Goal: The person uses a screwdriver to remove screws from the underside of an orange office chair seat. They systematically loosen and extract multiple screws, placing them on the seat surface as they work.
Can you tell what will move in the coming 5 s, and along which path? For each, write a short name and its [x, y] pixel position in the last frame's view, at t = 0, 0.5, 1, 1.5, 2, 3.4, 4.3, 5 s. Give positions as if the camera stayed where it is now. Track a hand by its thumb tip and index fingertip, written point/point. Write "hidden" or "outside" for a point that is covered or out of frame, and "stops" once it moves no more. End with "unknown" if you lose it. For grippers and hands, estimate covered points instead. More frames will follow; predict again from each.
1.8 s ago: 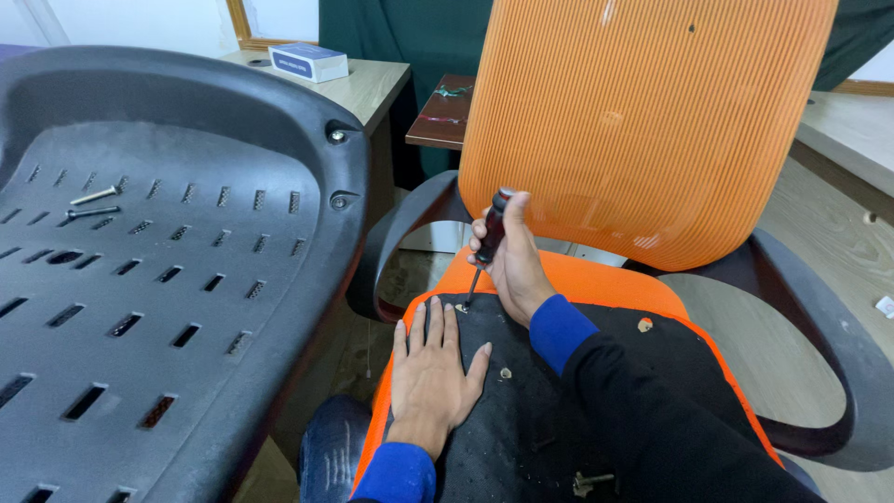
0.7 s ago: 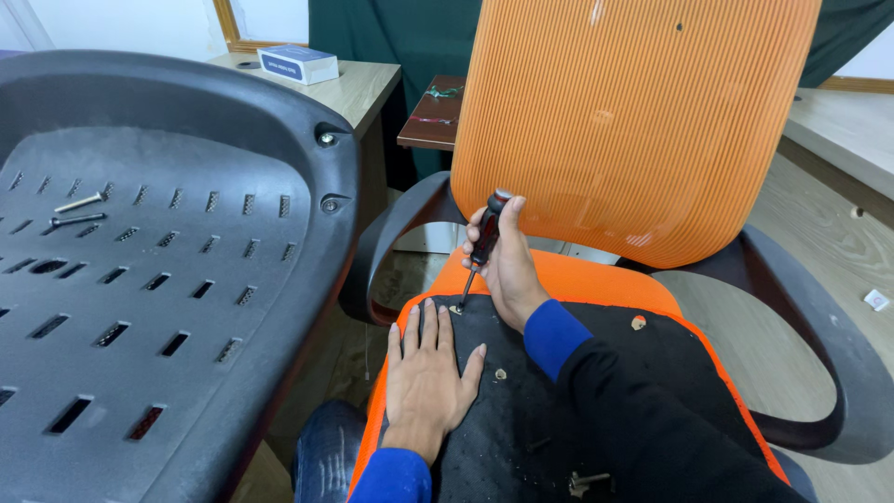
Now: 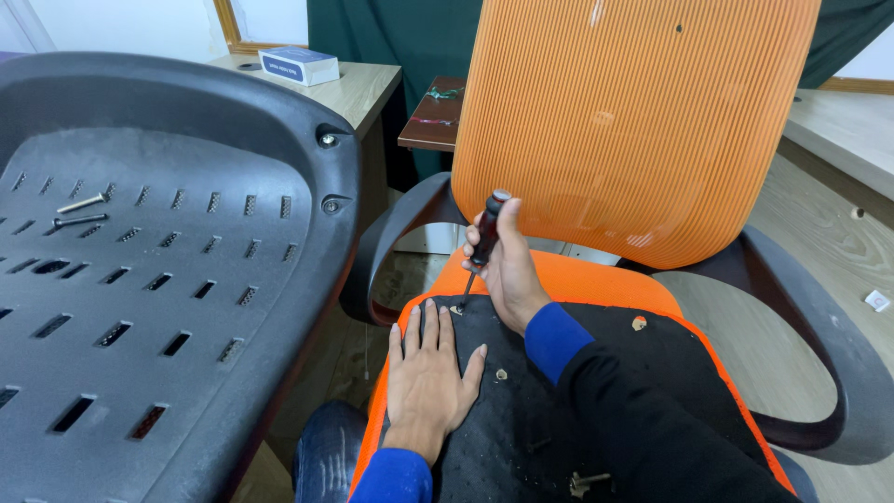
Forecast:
right hand: [521, 199]/[478, 224] [531, 200]/[483, 227] [534, 203]/[492, 225] [533, 196]/[484, 222] [527, 198]/[491, 218] [530, 197]/[488, 222] [538, 191]/[489, 216] [524, 196]/[477, 219]

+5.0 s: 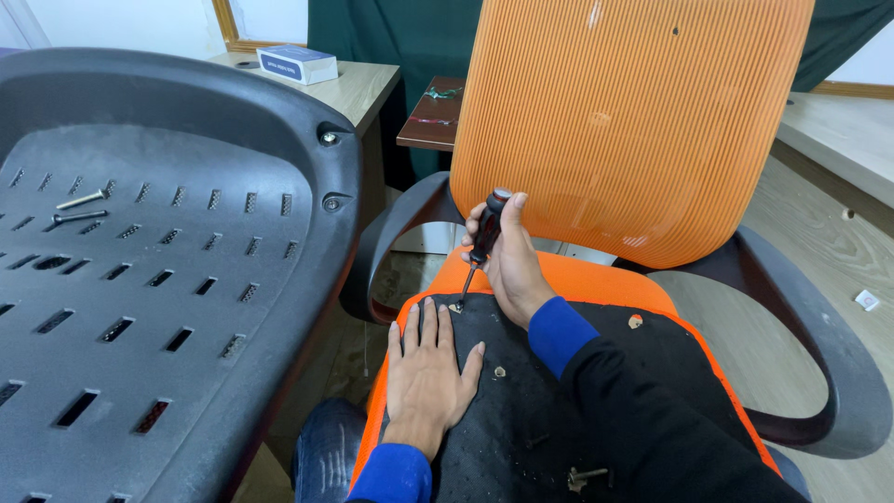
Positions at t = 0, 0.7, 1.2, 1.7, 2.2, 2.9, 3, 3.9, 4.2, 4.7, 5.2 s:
left hand: [480, 346]/[438, 307] [480, 345]/[438, 306] [478, 345]/[437, 307] [479, 347]/[438, 307] [479, 345]/[439, 307] [478, 348]/[460, 309] stops
right hand: [524, 195]/[477, 217] [526, 191]/[474, 217] [531, 188]/[485, 213] [520, 195]/[487, 203] [535, 187]/[484, 211] [532, 187]/[481, 209] [518, 192]/[488, 204] stops

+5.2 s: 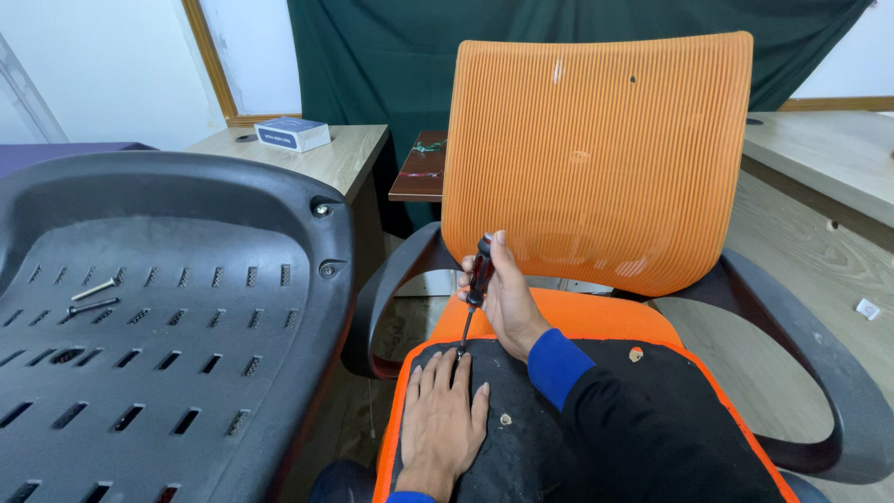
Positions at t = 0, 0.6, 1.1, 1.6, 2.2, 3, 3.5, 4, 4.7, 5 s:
screwdriver with dark red and black handle: [478, 286] [479, 289] [479, 289] [479, 289] [482, 288] [470, 288] [485, 295] [475, 293] [481, 298] [450, 294]
left hand: [486, 387]/[463, 356] [485, 387]/[462, 356] [496, 393]/[482, 350] [501, 397]/[488, 354] [499, 398]/[467, 357] [497, 399]/[468, 356] [497, 399]/[467, 356] [497, 400]/[467, 357] [486, 391]/[458, 352] [455, 310]/[426, 273]
right hand: [507, 235]/[481, 253] [517, 231]/[478, 255] [510, 238]/[481, 256] [514, 239]/[477, 257] [511, 243]/[491, 247] [467, 258]/[466, 229] [518, 238]/[489, 257] [507, 243]/[471, 261] [472, 288]/[464, 300] [442, 315]/[441, 307]

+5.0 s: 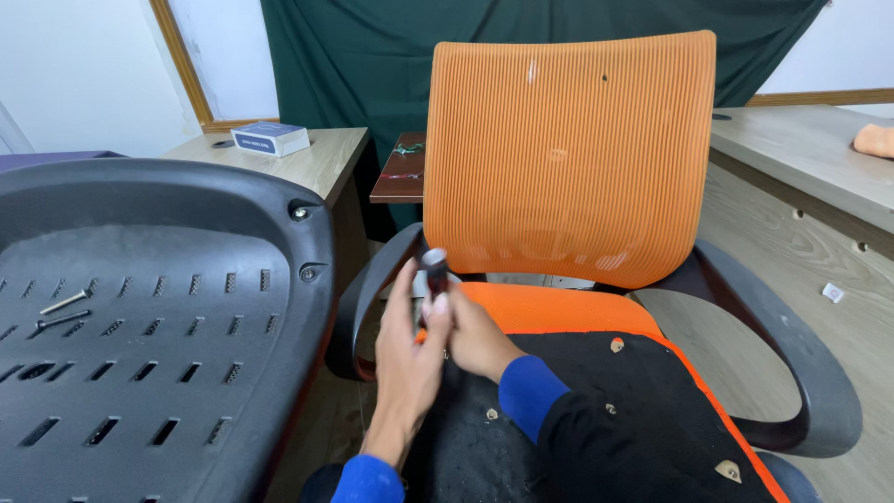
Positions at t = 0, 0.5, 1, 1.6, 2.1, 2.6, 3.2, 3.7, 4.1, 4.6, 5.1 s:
screwdriver with dark red and black handle: [434, 291] [445, 307] [451, 310] [475, 310] [460, 305] [419, 294] [421, 298] [433, 307] [445, 295] [472, 285] [466, 285]
left hand: [439, 306]/[410, 270] [470, 309]/[437, 268] [462, 294]/[450, 278] [489, 303]/[472, 265] [492, 280]/[448, 262] [433, 278]/[406, 266] [447, 289]/[418, 280] [448, 317]/[442, 314] [466, 368]/[445, 342] [458, 373]/[443, 346] [456, 379]/[452, 345]
right hand: [427, 311]/[426, 304] [441, 396]/[463, 344] [453, 391]/[464, 343] [454, 392]/[465, 335] [453, 390]/[464, 339] [450, 385]/[464, 348] [456, 370]/[474, 332] [447, 283]/[423, 286] [444, 277]/[434, 263] [509, 248]/[471, 264] [509, 233]/[462, 262]

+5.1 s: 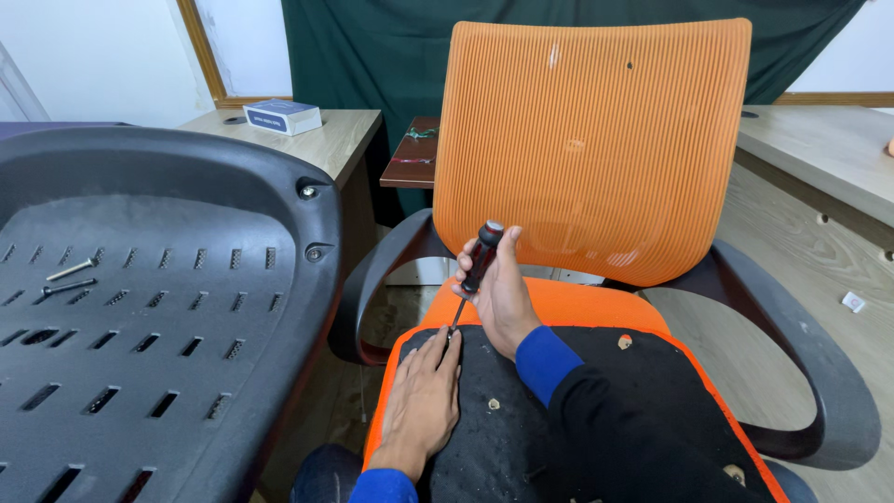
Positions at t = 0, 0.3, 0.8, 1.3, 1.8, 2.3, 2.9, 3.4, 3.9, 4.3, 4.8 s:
screwdriver with dark red and black handle: [474, 275] [473, 274] [470, 277] [474, 275] [476, 275] [507, 270] [551, 363] [547, 374] [564, 391] [559, 403] [559, 424]
small black screw: [451, 334] [451, 336] [450, 336] [452, 335] [453, 337] [460, 333] [527, 454] [528, 475] [538, 478] [508, 466] [492, 474]
left hand: [458, 370]/[455, 336] [457, 372]/[455, 336] [457, 371]/[452, 339] [459, 370]/[455, 340] [460, 372]/[455, 342] [456, 376]/[462, 338] [479, 406]/[468, 366] [492, 451]/[478, 397] [490, 485]/[480, 430] outside/[465, 464] outside/[480, 499]
right hand: [520, 223]/[470, 251] [514, 229]/[469, 249] [512, 222]/[466, 247] [506, 226]/[478, 242] [519, 226]/[477, 243] [567, 232]/[523, 232] [558, 306]/[546, 319] [542, 321]/[540, 332] [576, 331]/[559, 337] [592, 353]/[577, 367] [624, 377]/[579, 381]

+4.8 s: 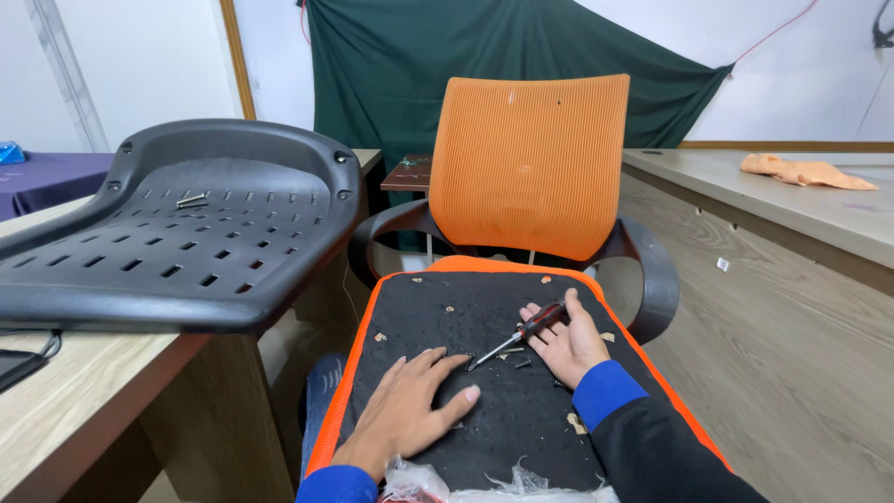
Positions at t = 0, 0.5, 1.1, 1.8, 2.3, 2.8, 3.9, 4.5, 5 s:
screwdriver with dark red and black handle: [525, 333] [515, 336] [519, 338] [545, 336] [524, 350] [518, 337] stops
left hand: [474, 396]/[460, 355] [481, 433]/[460, 354] [451, 414]/[449, 387] [467, 428]/[470, 398] [472, 436]/[479, 412] [470, 432]/[464, 413] [462, 427]/[475, 406] [461, 424]/[474, 409] [492, 430]/[480, 404]
right hand: [574, 289]/[542, 302] [539, 318]/[550, 297] [548, 316]/[563, 297] [589, 288]/[572, 278] [559, 296]/[527, 287] [510, 320]/[518, 290] [506, 340]/[531, 290] [493, 346]/[514, 294] [535, 321]/[498, 330]

